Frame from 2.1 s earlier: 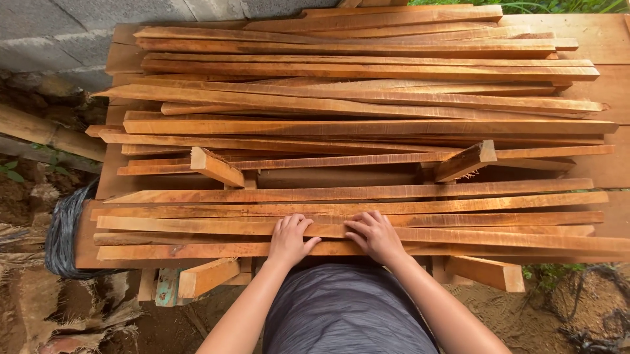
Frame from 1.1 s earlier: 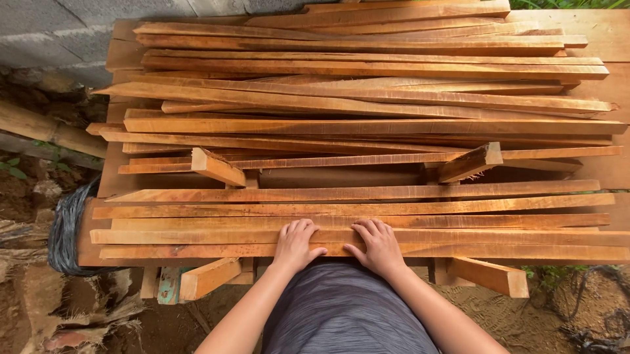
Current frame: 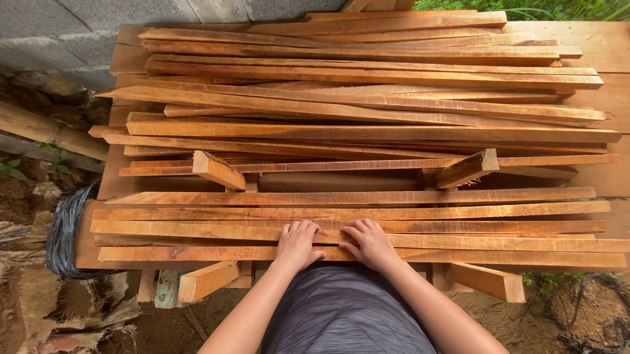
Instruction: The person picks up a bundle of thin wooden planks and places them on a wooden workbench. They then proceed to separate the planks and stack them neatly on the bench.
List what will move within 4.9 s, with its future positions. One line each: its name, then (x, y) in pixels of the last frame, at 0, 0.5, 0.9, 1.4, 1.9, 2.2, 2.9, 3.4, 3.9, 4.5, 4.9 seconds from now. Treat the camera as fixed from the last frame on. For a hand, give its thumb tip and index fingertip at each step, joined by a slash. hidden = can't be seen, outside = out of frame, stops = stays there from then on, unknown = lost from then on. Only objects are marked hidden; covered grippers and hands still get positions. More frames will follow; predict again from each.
wooden plank with pointed end: (350, 198) (350, 198) (350, 198) (350, 198) (350, 198) (350, 198) (350, 198) (350, 198) (339, 201) (341, 221) (349, 235)
left hand: (324, 255)/(318, 231) (325, 258)/(318, 231) (324, 258)/(314, 225) (320, 261)/(308, 233) (324, 255)/(314, 232) (322, 256)/(310, 227) (323, 256)/(314, 230) (330, 264)/(310, 231) (330, 264)/(312, 230) (332, 263)/(313, 224) (334, 264)/(309, 219)
right hand: (341, 245)/(343, 229) (344, 247)/(345, 230) (344, 246)/(348, 228) (342, 250)/(348, 233) (341, 249)/(351, 232) (340, 249)/(348, 232) (338, 242)/(344, 231) (334, 223)/(349, 198) (332, 207)/(346, 193) (337, 225)/(340, 209) (338, 234)/(343, 220)

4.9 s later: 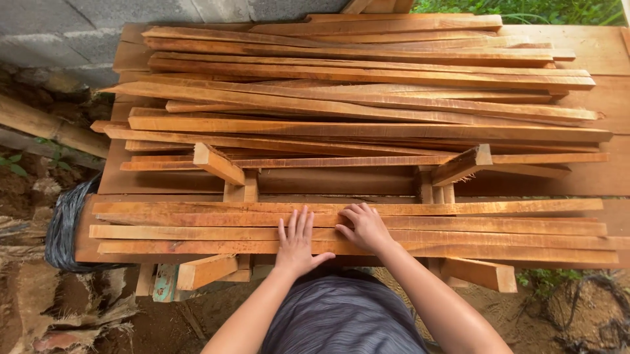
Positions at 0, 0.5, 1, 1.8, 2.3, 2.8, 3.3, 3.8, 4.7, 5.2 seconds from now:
wooden plank with pointed end: (349, 221) (351, 219) (349, 223) (340, 206) (340, 205) (348, 193) stops
thin saw-marked wooden plank: (362, 161) (362, 161) (362, 161) (362, 161) (362, 161) (362, 161) (349, 149) (352, 132) (345, 221) (350, 223)
left hand: (334, 256)/(309, 212) (328, 246)/(312, 206) (320, 244)/(312, 198) (317, 217)/(310, 201) (313, 215)/(305, 205) (306, 176)/(297, 152) (290, 159)/(287, 148) (316, 151)/(306, 127) (308, 231)/(301, 214) (313, 234)/(300, 212)
right hand: (337, 226)/(342, 213) (337, 225)/(345, 213) (334, 231)/(345, 218) (343, 216)/(353, 200) (343, 213)/(348, 195) (351, 166)/(359, 147) (361, 157)/(366, 151) (373, 146)/(377, 137) (353, 228)/(360, 213) (352, 230)/(358, 216)

